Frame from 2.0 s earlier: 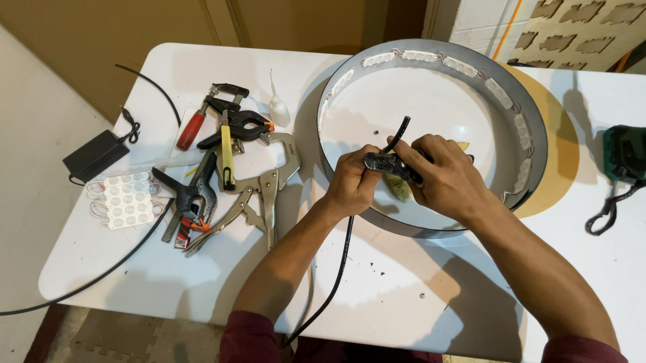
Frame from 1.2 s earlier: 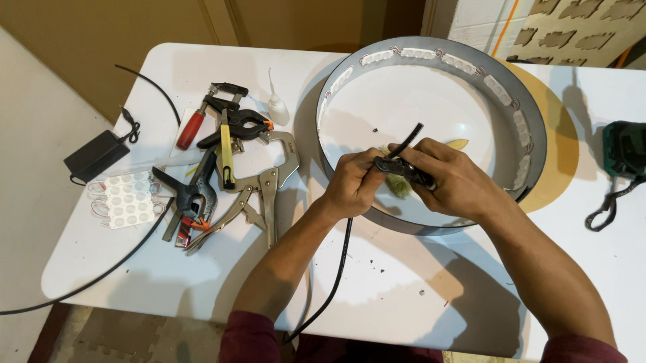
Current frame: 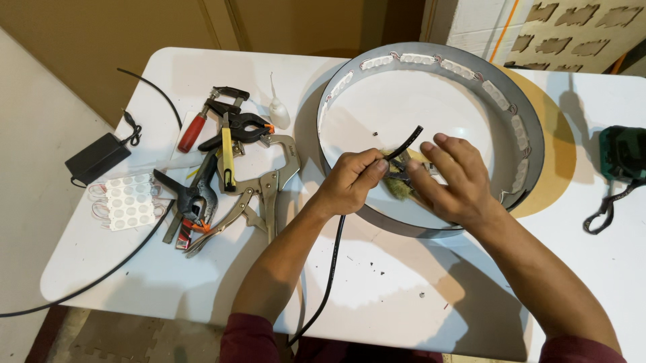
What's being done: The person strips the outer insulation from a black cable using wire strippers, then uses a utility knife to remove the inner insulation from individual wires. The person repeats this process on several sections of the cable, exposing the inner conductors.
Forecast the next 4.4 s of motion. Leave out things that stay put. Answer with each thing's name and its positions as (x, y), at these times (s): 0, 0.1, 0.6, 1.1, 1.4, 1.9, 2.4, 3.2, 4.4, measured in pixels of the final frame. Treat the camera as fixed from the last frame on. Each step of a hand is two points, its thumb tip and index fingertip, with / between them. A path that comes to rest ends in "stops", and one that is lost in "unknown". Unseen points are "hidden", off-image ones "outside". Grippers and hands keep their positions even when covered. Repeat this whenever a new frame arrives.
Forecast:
black electrical cable: (337, 240) (334, 242) (318, 241) (324, 247) (319, 258) (315, 259) (306, 259) (302, 259) (312, 249)
left hand: (383, 160)/(380, 181) (385, 170)/(379, 191) (378, 165)/(376, 183) (386, 190)/(389, 174) (403, 185)/(406, 160) (397, 182)/(384, 178) (389, 178)/(400, 168) (383, 175)/(392, 172) (381, 180)/(379, 169)
right hand: (407, 168)/(406, 165) (398, 164)/(390, 158) (391, 181)/(384, 177) (381, 210)/(382, 209) (384, 187)/(392, 187) (401, 173)/(404, 182) (406, 178)/(401, 172) (405, 178)/(399, 167) (387, 201)/(381, 204)

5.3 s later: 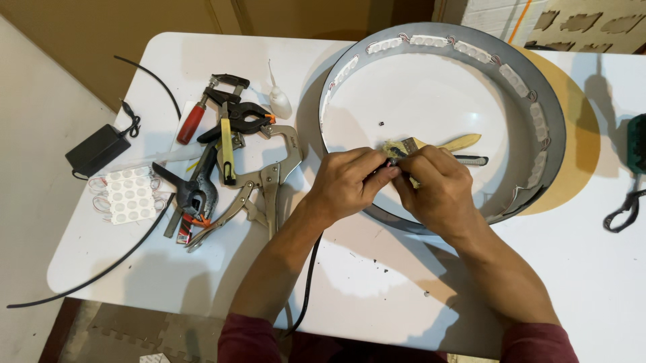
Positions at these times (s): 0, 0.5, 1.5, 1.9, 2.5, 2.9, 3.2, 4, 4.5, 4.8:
black electrical cable: (314, 254) (314, 240) (330, 150) (237, 272) (169, 141) (146, 130) (153, 133) (154, 141) (139, 125) (112, 138)
yellow utility knife: (227, 146) (227, 146) (227, 146) (227, 146) (199, 102) (144, 113) (147, 113) (148, 121) (96, 92) (113, 79)
left hand: (394, 167)/(388, 163) (387, 156)/(389, 151) (327, 164)/(333, 167) (223, 188)/(230, 187) (157, 154)/(172, 165) (133, 144)/(142, 155) (144, 145)/(150, 155) (140, 153)/(142, 165) (141, 143)/(145, 157) (117, 143)/(131, 144)
right hand: (399, 162)/(401, 170) (396, 162)/(396, 155) (341, 135)/(341, 117) (247, 160)/(248, 139) (220, 115)/(210, 117) (175, 128)/(176, 125) (180, 130)/(179, 124) (183, 134)/(177, 134) (129, 108)/(129, 102) (103, 122)/(125, 140)

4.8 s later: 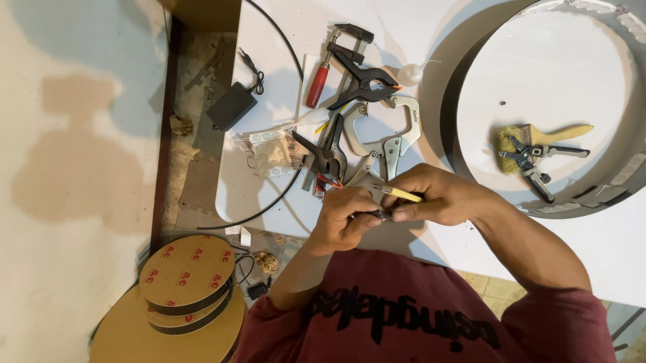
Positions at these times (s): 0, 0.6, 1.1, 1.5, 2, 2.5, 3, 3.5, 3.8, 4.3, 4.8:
black electrical cable: (378, 214) (373, 205) (360, 206) (370, 213) (383, 221) (387, 223) (390, 220) (388, 203) (387, 204) (375, 203) (385, 202)
yellow utility knife: (403, 195) (401, 203) (399, 199) (391, 207) (412, 218) (421, 203) (425, 203) (423, 206) (417, 219) (407, 198) (426, 211)
left hand: (380, 217)/(380, 210) (384, 208)/(384, 189) (383, 205)/(374, 206) (380, 214)/(378, 212) (388, 225)/(366, 237) (387, 223)/(367, 234) (389, 216)/(373, 232) (385, 208)/(394, 183) (393, 216)/(396, 191) (391, 203)/(378, 204) (380, 206)/(389, 198)
right hand: (389, 217)/(392, 221) (381, 212)/(390, 212) (383, 208)/(395, 210) (384, 214)/(396, 221) (384, 223)/(409, 235) (390, 222)/(411, 238) (392, 218)/(407, 238) (382, 218)/(390, 220) (381, 216)/(394, 214) (377, 216)/(390, 187) (387, 206)/(388, 199)

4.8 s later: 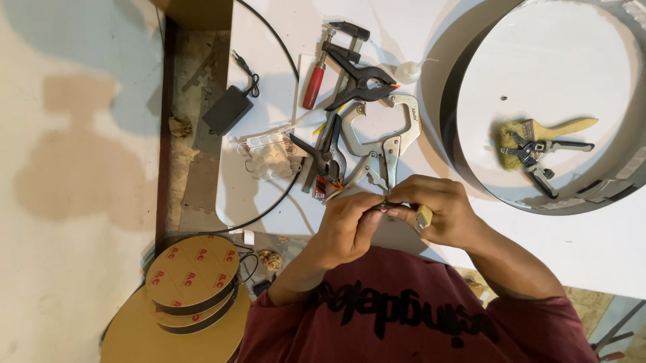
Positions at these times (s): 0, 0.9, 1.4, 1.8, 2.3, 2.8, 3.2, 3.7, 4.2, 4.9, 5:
black electrical cable: (382, 207) (377, 221) (390, 235) (382, 207) (378, 202) (377, 204) (387, 213) (385, 219) (387, 226) (378, 213) (380, 210)
yellow utility knife: (424, 216) (415, 209) (429, 215) (436, 188) (449, 210) (439, 207) (441, 195) (429, 192) (451, 225) (420, 194) (421, 195)
left hand: (377, 210)/(386, 202) (389, 222)/(376, 232) (389, 236)/(372, 242) (373, 208)/(375, 218) (369, 206)/(381, 202) (382, 204)/(388, 203) (382, 223)/(382, 217) (397, 234)/(386, 225) (401, 233)/(381, 228) (396, 210)/(382, 204) (405, 217)/(386, 201)
right hand: (384, 212)/(384, 204) (386, 215)/(410, 227) (395, 236)/(405, 243) (393, 201)/(393, 214) (395, 200)/(389, 193) (398, 196)/(392, 199) (396, 204)/(390, 202) (402, 212)/(397, 178) (437, 227)/(416, 213) (387, 213)/(387, 206) (389, 208)/(393, 212)

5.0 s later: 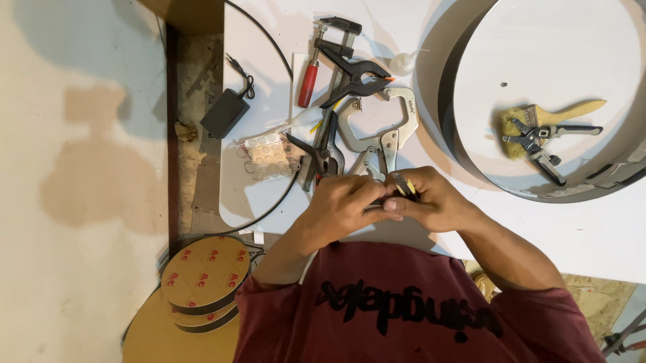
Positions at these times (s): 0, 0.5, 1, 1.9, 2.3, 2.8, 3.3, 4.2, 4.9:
black electrical cable: (376, 205) (390, 210) (383, 206) (379, 185) (384, 169) (419, 188) (461, 192) (496, 149) (509, 199)
black and silver wire strippers: (539, 140) (539, 140) (539, 140) (539, 140) (539, 140) (539, 140) (539, 140) (523, 138) (553, 164)
yellow utility knife: (405, 188) (445, 167) (436, 172) (436, 161) (422, 165) stops
left hand: (400, 211)/(381, 195) (355, 180)/(333, 173) (373, 223)/(358, 167) (387, 147)/(387, 146) (401, 160)/(395, 159) (432, 188)/(425, 180) (459, 177)/(459, 178) (511, 145)/(510, 146) (526, 168)/(524, 168)
right hand: (385, 202)/(389, 206) (424, 180)/(420, 187) (420, 173)/(417, 174) (422, 156)/(422, 144) (419, 169)/(431, 144) (432, 186)/(434, 190) (488, 171)/(484, 180) (540, 169)/(548, 127) (573, 183)/(586, 143)

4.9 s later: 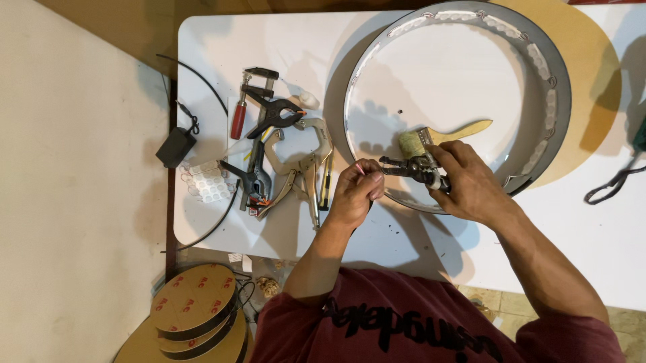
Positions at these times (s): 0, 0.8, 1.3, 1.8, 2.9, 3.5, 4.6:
black electrical cable: (369, 202) (364, 206) (363, 191) (360, 181) (360, 171) (365, 188) (367, 182)
black and silver wire strippers: (418, 171) (403, 183) (401, 174) (406, 156) (410, 162) (425, 166) (410, 162)
left hand: (380, 174)/(379, 174) (376, 188)/(374, 190) (381, 178)/(369, 184) (384, 175)/(358, 182) (385, 173)/(371, 161) (358, 162)/(371, 163) (384, 176)/(381, 184)
right hand: (429, 187)/(429, 150) (421, 186)/(419, 157) (424, 183)/(415, 161) (416, 174)/(417, 156) (434, 174)/(423, 139) (418, 185)/(427, 166) (392, 176)/(396, 167)

